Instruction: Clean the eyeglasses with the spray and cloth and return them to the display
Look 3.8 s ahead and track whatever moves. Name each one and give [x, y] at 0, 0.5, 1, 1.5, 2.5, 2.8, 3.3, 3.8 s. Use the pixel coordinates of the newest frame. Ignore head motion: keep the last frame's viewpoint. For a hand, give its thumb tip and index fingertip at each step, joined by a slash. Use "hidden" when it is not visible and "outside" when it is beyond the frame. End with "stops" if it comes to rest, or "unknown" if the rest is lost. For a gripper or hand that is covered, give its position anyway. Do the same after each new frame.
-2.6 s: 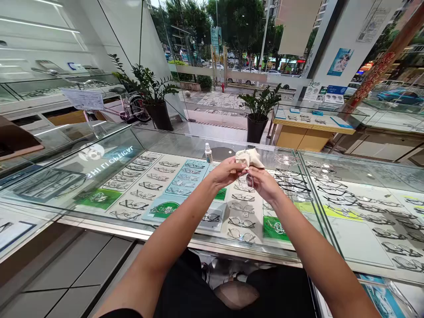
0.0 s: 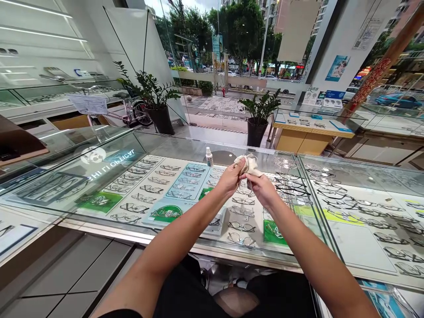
cream cleaning cloth: [248, 164] [246, 157] [241, 181] [253, 199] [246, 185] [244, 165] [247, 169] [250, 173]
clear-framed eyeglasses: [245, 172] [247, 168] [250, 175] [248, 186] [253, 177] [258, 166] [253, 162] [252, 165]
left hand: [246, 158]/[245, 166] [237, 150]/[244, 154] [239, 165]/[240, 177] [243, 198]/[246, 195] [248, 175]/[245, 181] [240, 157]/[243, 162] [243, 162]/[250, 169] [254, 172]/[256, 170]
right hand: [245, 174]/[244, 179] [250, 171]/[245, 174] [261, 180]/[258, 183] [259, 187]/[261, 192] [260, 183]/[261, 188] [262, 171]/[263, 174] [252, 158]/[251, 159] [252, 164]/[250, 163]

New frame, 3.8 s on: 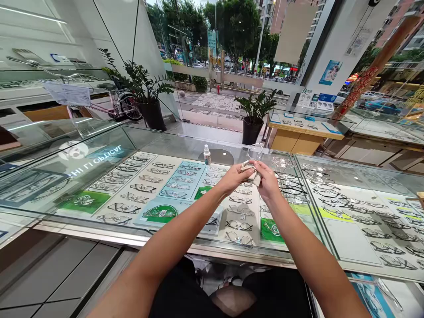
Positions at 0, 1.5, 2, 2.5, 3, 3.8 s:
cream cleaning cloth: [252, 172] [253, 173] [248, 165] [245, 171] [248, 198] [242, 185]
clear-framed eyeglasses: [253, 164] [257, 162] [265, 161] [259, 158] [236, 181] [236, 183]
left hand: [257, 171]/[257, 169] [255, 170]/[256, 168] [244, 155]/[246, 162] [241, 156]/[242, 165] [249, 185]/[245, 186] [250, 192]/[244, 189]
right hand: [254, 163]/[251, 162] [255, 163]/[253, 162] [270, 156]/[268, 156] [260, 171]/[256, 173] [246, 196]/[244, 194] [245, 199]/[244, 198]

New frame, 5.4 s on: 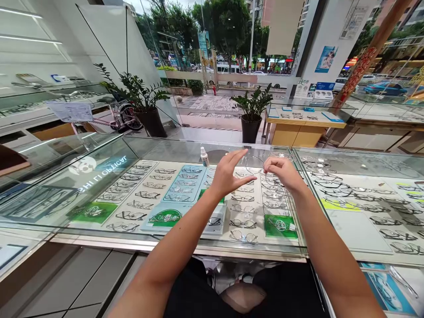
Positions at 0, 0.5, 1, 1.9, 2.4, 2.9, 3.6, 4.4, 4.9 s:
clear-framed eyeglasses: [258, 164] [257, 151] [270, 78] [264, 97] stops
left hand: [257, 178]/[249, 151] [249, 158]/[239, 140] [261, 97]/[235, 63] [257, 107]/[237, 88] [256, 107]/[235, 88] [256, 109]/[238, 93] [256, 110]/[237, 87] [256, 109]/[235, 89] [256, 109]/[237, 92]
right hand: [265, 167]/[266, 174] [274, 153]/[276, 142] [281, 103]/[313, 72] [273, 110]/[288, 99] [272, 111]/[285, 101] [274, 110]/[289, 98] [272, 112]/[289, 92] [272, 112]/[286, 97] [272, 111]/[288, 95]

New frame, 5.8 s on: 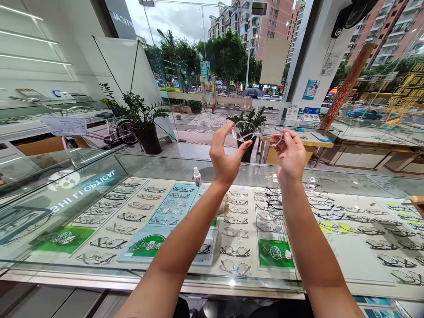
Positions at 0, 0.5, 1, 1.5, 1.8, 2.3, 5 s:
clear-framed eyeglasses: [258, 134] [260, 142] [260, 145] [262, 148] [264, 149] [256, 146] hidden
left hand: [251, 143]/[234, 124] [255, 149]/[248, 127] [258, 156]/[254, 132] [260, 157]/[255, 130] [263, 148]/[258, 152] [260, 151]/[258, 154] [258, 169]/[253, 175]
right hand: [286, 134]/[280, 131] [270, 143]/[267, 142] [266, 150]/[266, 153] [265, 151]/[264, 153] [264, 146]/[264, 147] [259, 152]/[255, 154] [219, 198]/[242, 198]

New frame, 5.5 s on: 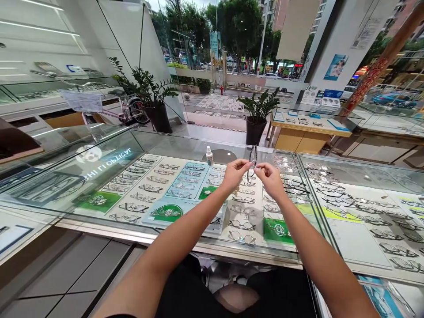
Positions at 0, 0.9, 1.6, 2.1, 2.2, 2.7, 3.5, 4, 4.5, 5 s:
black-framed eyeglasses: [252, 163] [252, 165] [253, 161] [250, 160] [252, 162] [256, 166] [262, 166] [258, 165] [257, 165] [251, 165]
small white spray bottle: [209, 155] [209, 155] [209, 155] [209, 155] [209, 155] [209, 155] [208, 155] [215, 151] [230, 163] [239, 166]
left hand: [253, 164]/[251, 166] [254, 165]/[251, 167] [241, 154]/[237, 158] [250, 163]/[249, 164] [252, 166]/[251, 167] [256, 168]/[254, 170] [215, 156]/[205, 149] [224, 153]/[219, 153] [222, 146]/[231, 172] [244, 156]/[238, 175]
right hand: [253, 170]/[255, 170] [262, 165]/[267, 163] [266, 166]/[268, 170] [251, 172]/[252, 164] [251, 172]/[250, 164] [253, 171]/[251, 169] [260, 168]/[253, 171] [256, 171]/[253, 174] [256, 168]/[253, 173] [250, 173]/[247, 177]

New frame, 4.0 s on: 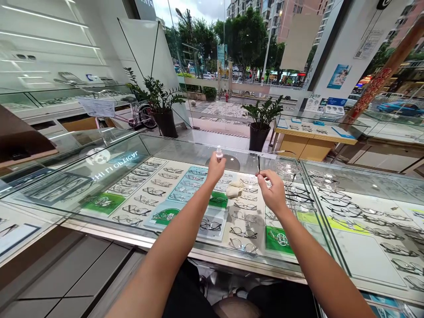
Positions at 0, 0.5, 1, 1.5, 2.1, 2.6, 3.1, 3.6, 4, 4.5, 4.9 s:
cream cleaning cloth: [235, 188] [235, 188] [235, 188] [235, 188] [235, 188] [235, 188] [235, 188] [240, 189] [242, 176] [253, 183] [254, 186]
small white spray bottle: [219, 155] [234, 168] [242, 171] [244, 175] [236, 163] [214, 157] [216, 159] [219, 161] stops
left hand: [228, 157]/[223, 158] [226, 151]/[234, 176] [247, 161]/[241, 180] [251, 165]/[244, 183] [239, 157]/[237, 170] [218, 163]/[216, 159] unknown
right hand: [259, 177]/[256, 180] [260, 174]/[256, 179] [253, 178]/[250, 183] [262, 171]/[259, 176] [270, 168]/[267, 171] [269, 168]/[267, 171] [270, 169]/[267, 171] [270, 167]/[268, 170] [269, 168]/[267, 171] [271, 168]/[269, 171] [274, 167]/[272, 169]

